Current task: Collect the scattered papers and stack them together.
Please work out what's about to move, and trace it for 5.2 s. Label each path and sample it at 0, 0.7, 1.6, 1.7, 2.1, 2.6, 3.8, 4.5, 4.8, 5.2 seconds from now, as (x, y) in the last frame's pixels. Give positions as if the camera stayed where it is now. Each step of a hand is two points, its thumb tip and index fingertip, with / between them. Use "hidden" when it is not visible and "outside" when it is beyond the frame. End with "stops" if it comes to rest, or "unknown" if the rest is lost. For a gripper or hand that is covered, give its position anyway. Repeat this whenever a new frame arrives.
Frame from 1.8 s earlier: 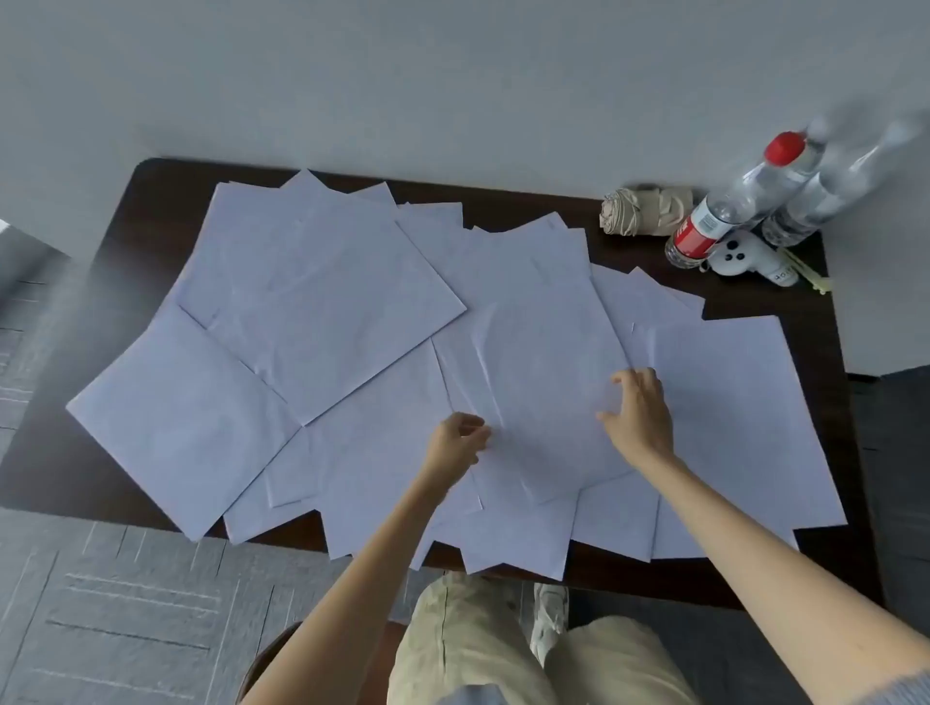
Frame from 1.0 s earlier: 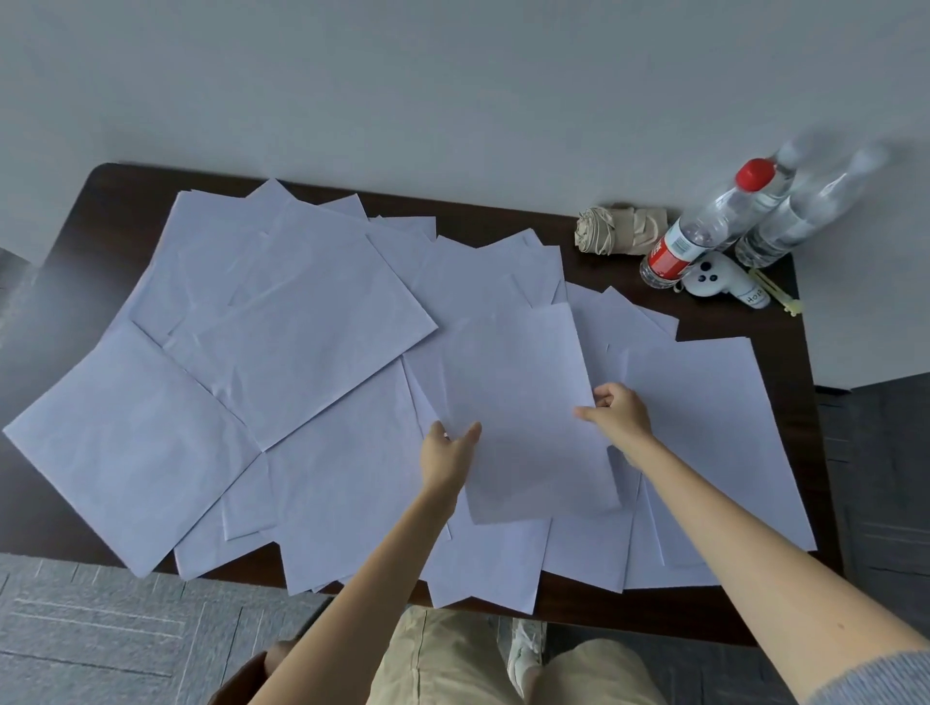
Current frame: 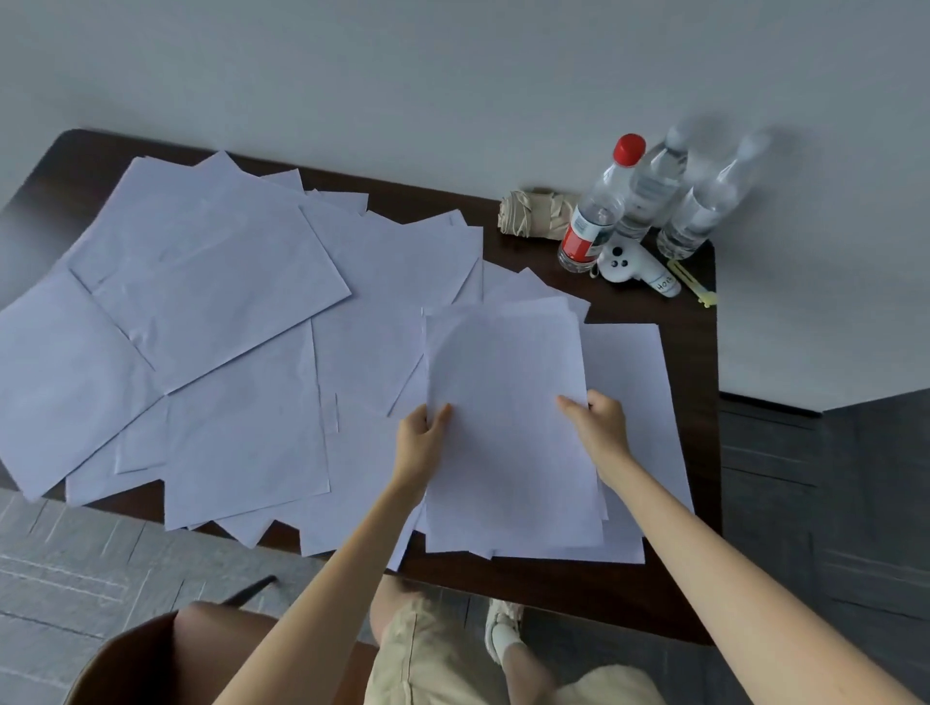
stack of white papers: (509, 427) (589, 445) (607, 437) (607, 432) (552, 410) (391, 378) (236, 301) (266, 299) (331, 303) (370, 316)
left hand: (453, 403)/(450, 427) (520, 443)/(532, 448) (537, 424)/(493, 392) (539, 416)/(498, 387) (521, 418)/(521, 401) (347, 387)/(358, 384) (223, 265)/(220, 249) (240, 271)/(238, 259) (280, 272)/(275, 270) (317, 280)/(315, 267)
right hand: (558, 399)/(578, 415) (645, 431)/(666, 419) (663, 427)/(658, 415) (663, 418)/(661, 404) (603, 382)/(588, 370) (449, 353)/(440, 339) (264, 325)/(277, 332) (321, 311)/(323, 306) (393, 305)/(390, 308) (438, 323)/(437, 324)

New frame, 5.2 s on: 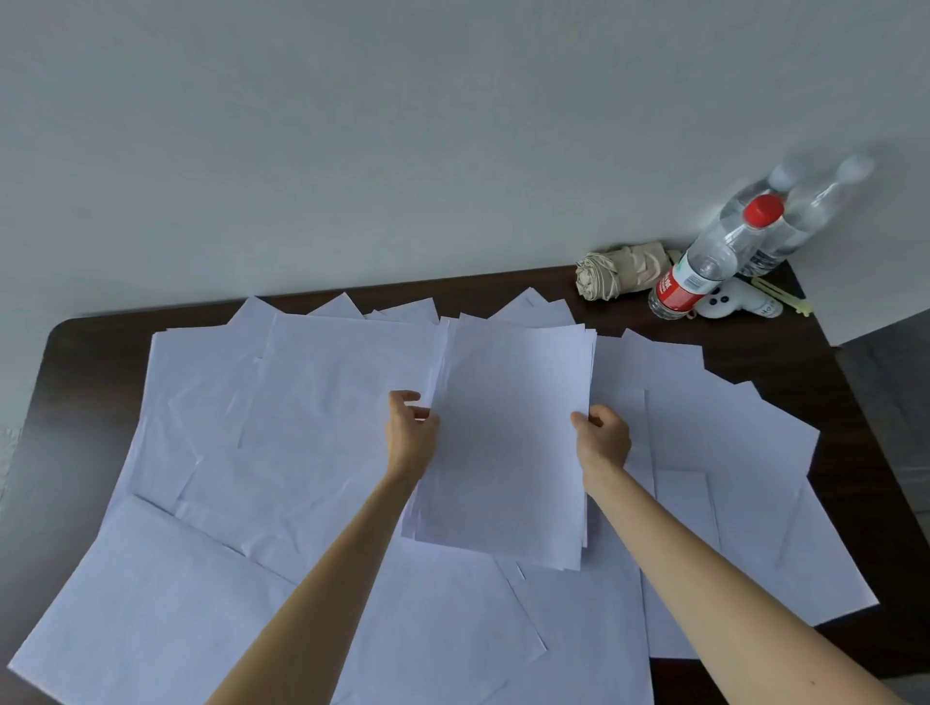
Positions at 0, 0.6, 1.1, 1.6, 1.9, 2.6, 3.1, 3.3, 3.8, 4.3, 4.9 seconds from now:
stack of white papers: (506, 439) (508, 441) (523, 429) (537, 406) (548, 393) (553, 441) (560, 436) (536, 447) (412, 510) (396, 536) (347, 543)
white paper sheet: hidden hidden hidden (449, 592) (449, 592) (412, 553) (410, 538) (410, 544) hidden hidden (428, 571)
left hand: (430, 417)/(417, 401) (429, 428)/(421, 411) (456, 417)/(436, 409) (489, 388)/(496, 388) (493, 410)/(489, 399) (410, 431)/(410, 393) (409, 487)/(370, 436) (416, 447)/(402, 443) (347, 529)/(351, 533) (342, 546)/(318, 565) (277, 562)/(276, 535)
right hand: (579, 423)/(592, 431) (557, 416)/(568, 420) (578, 408)/(564, 389) (590, 367)/(583, 351) (599, 361)/(596, 341) (593, 401)/(582, 383) (612, 386)/(598, 381) (592, 386)/(575, 376) (451, 451)/(454, 449) (449, 493)/(466, 478) (467, 491)/(471, 476)

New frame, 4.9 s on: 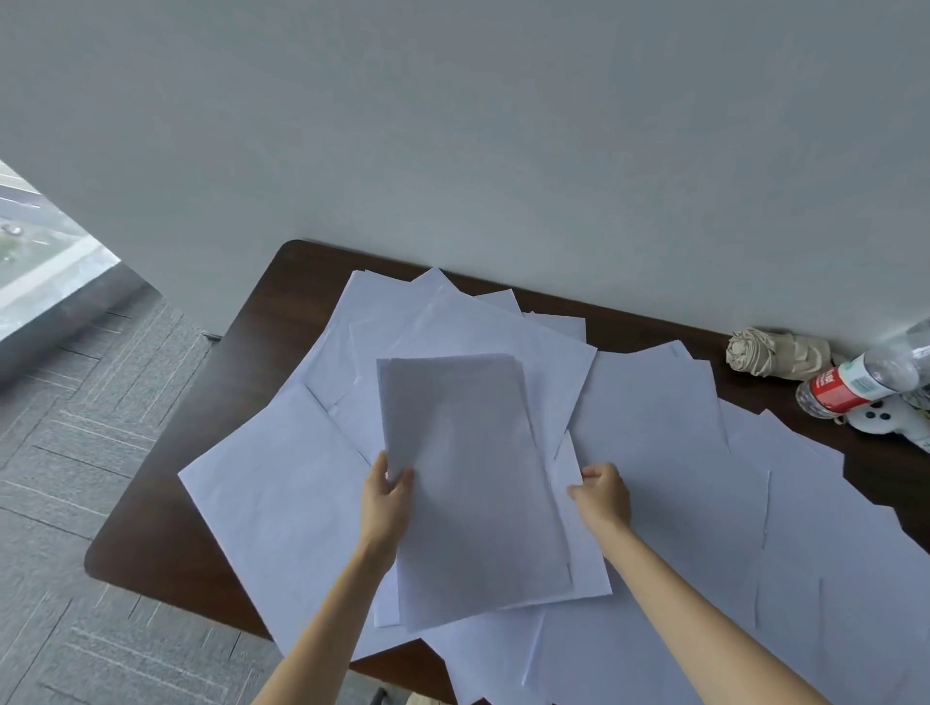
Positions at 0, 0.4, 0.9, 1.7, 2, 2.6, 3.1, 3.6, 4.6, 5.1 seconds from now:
stack of white papers: (468, 487) (359, 484) (291, 514) (281, 514) (322, 458) (568, 452) (611, 488) (614, 487) (624, 498) (634, 504)
white paper sheet: (494, 356) (494, 356) (494, 356) (494, 356) (494, 356) (494, 356) (494, 356) (512, 356) (547, 363) (598, 378)
white paper sheet: (509, 552) (483, 555) stops
left hand: (408, 478)/(416, 455) (295, 497)/(292, 478) (228, 546)/(225, 561) (230, 519)/(224, 499) (270, 457)/(264, 441) (491, 424)/(487, 424) (488, 415)/(486, 419) (476, 389)/(488, 401) (493, 364)/(508, 373) (546, 352)/(559, 362)
right hand: (575, 491)/(583, 480) (502, 478)/(496, 465) (374, 493)/(386, 466) (352, 509)/(353, 484) (374, 456)/(386, 468) (624, 467)/(616, 458) (663, 507)/(657, 497) (668, 507)/(664, 495) (675, 513)/(674, 504) (683, 512)/(683, 513)

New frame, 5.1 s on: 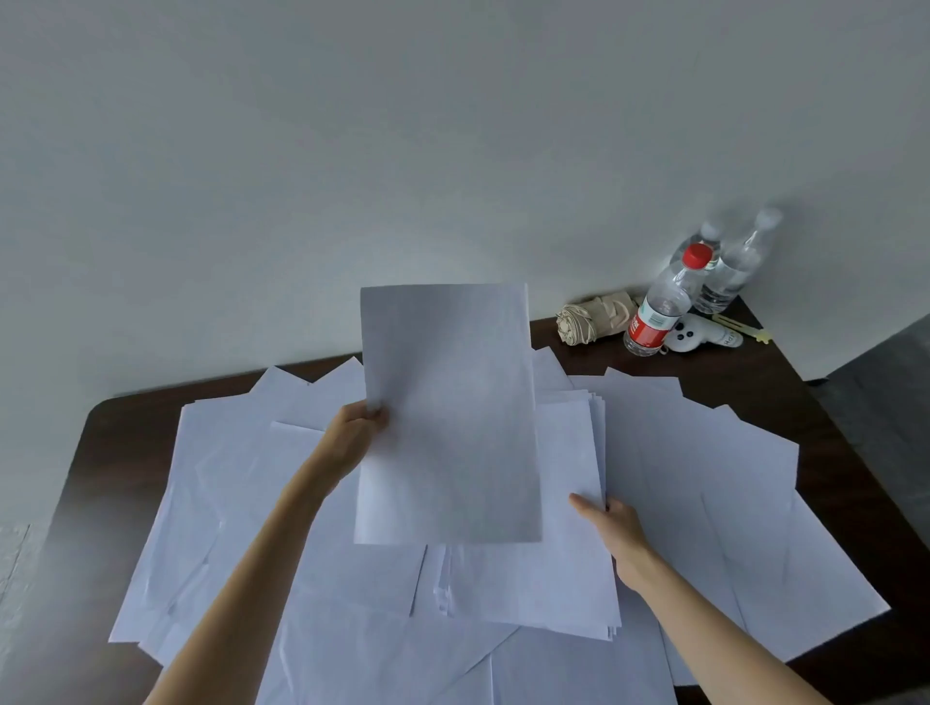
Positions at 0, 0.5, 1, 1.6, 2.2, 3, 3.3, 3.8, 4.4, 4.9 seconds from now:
stack of white papers: (530, 512) (520, 509) (524, 506) (527, 494) (358, 511) (339, 505) (335, 503) (402, 498) (495, 520) (472, 518)
white paper sheet: (448, 414) (500, 496) hidden hidden hidden hidden hidden hidden hidden hidden
white paper sheet: (423, 635) (423, 635) (423, 635) (423, 635) (423, 635) (423, 635) (423, 635) (423, 635) (399, 625) (334, 584)
left hand: (382, 418)/(398, 421) (448, 492)/(451, 493) (462, 500)/(453, 482) (476, 499)/(491, 494) (305, 554)/(308, 551) (295, 567)/(296, 573) (291, 569)/(296, 573) (305, 601)/(284, 579) (371, 582)/(345, 545) (278, 542)/(263, 546)
right hand: (571, 499)/(573, 498) (591, 478)/(589, 486) (575, 510)/(568, 496) (582, 480)/(567, 458) (410, 473)/(410, 469) (364, 457)/(372, 439) (395, 449)/(386, 444) (466, 479)/(462, 481) (560, 524)/(566, 521) (532, 525)/(537, 523)

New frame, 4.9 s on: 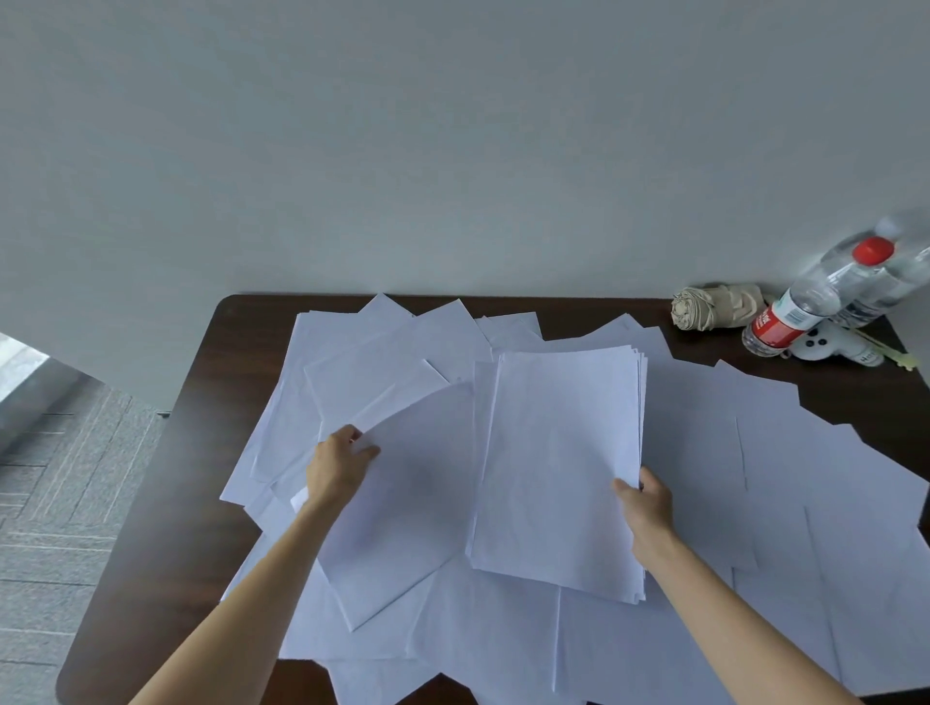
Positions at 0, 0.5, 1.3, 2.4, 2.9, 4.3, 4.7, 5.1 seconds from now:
stack of white papers: (561, 471) (536, 480) (528, 479) (517, 473) (520, 467) (580, 465) (584, 484) (597, 488)
white paper sheet: (414, 501) (393, 515) (371, 461) (501, 465) hidden hidden hidden hidden
left hand: (375, 449)/(361, 449) (372, 460)/(335, 436) (336, 399)/(332, 415) (457, 430)/(436, 419) (466, 438)/(458, 424) (543, 457)/(547, 461) (546, 487)/(552, 486) (560, 491)/(544, 474)
right hand: (621, 492)/(631, 489) (595, 501)/(590, 497) (580, 498)/(575, 493) (605, 458)/(590, 465) (576, 467)/(570, 457) (673, 434)/(673, 424) (669, 446)/(676, 405) (709, 432)/(733, 431)

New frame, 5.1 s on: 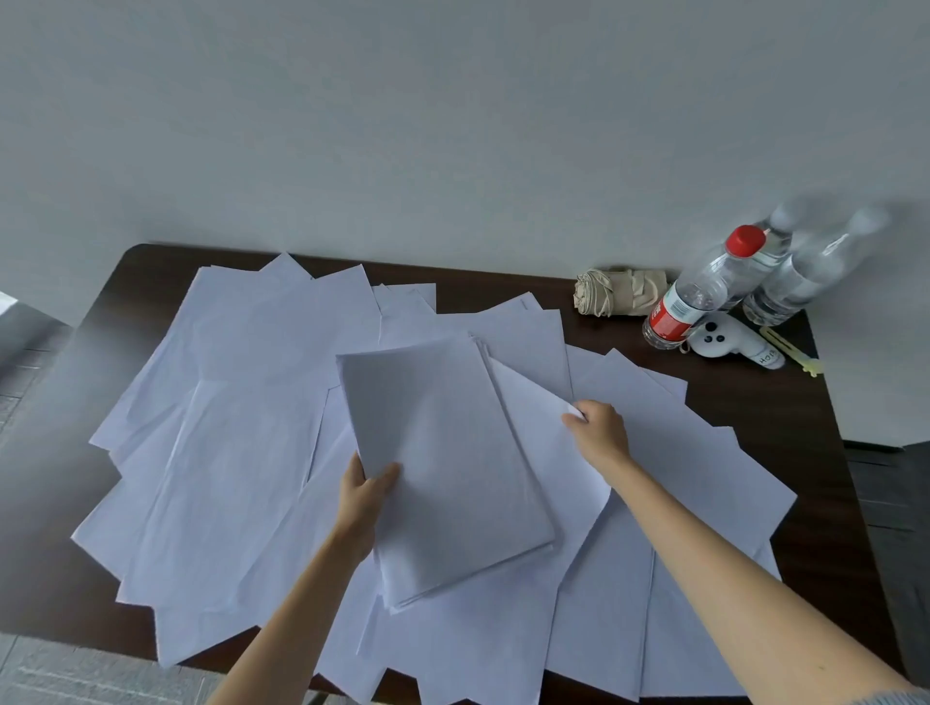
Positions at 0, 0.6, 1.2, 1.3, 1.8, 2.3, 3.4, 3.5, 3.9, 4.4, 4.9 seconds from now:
stack of white papers: (443, 468) (486, 478) (486, 469) (478, 476) (450, 495) (341, 479) (278, 472) (274, 474) (233, 486) (219, 467) (275, 440)
white paper sheet: (305, 552) (305, 552) (343, 550) (338, 550) (331, 543) (237, 501) (180, 490) (170, 490) hidden hidden hidden
left hand: (402, 467)/(392, 449) (445, 476)/(433, 457) (347, 489)/(323, 472) (337, 504)/(298, 481) (308, 499)/(298, 505) (200, 474)/(207, 481) (181, 470)/(174, 475) (182, 460)/(178, 463) (184, 453)/(206, 466) (167, 451)/(184, 453) (219, 438)/(242, 437)
right hand: (573, 422)/(589, 423) (563, 461)/(583, 485) (554, 499)/(548, 492) (545, 506)/(537, 499) (515, 525)/(507, 518) (401, 515)/(395, 504) (344, 506)/(331, 494) (340, 505)/(325, 489) (303, 511)/(294, 496) (296, 479)/(321, 472) (338, 448)/(338, 443)

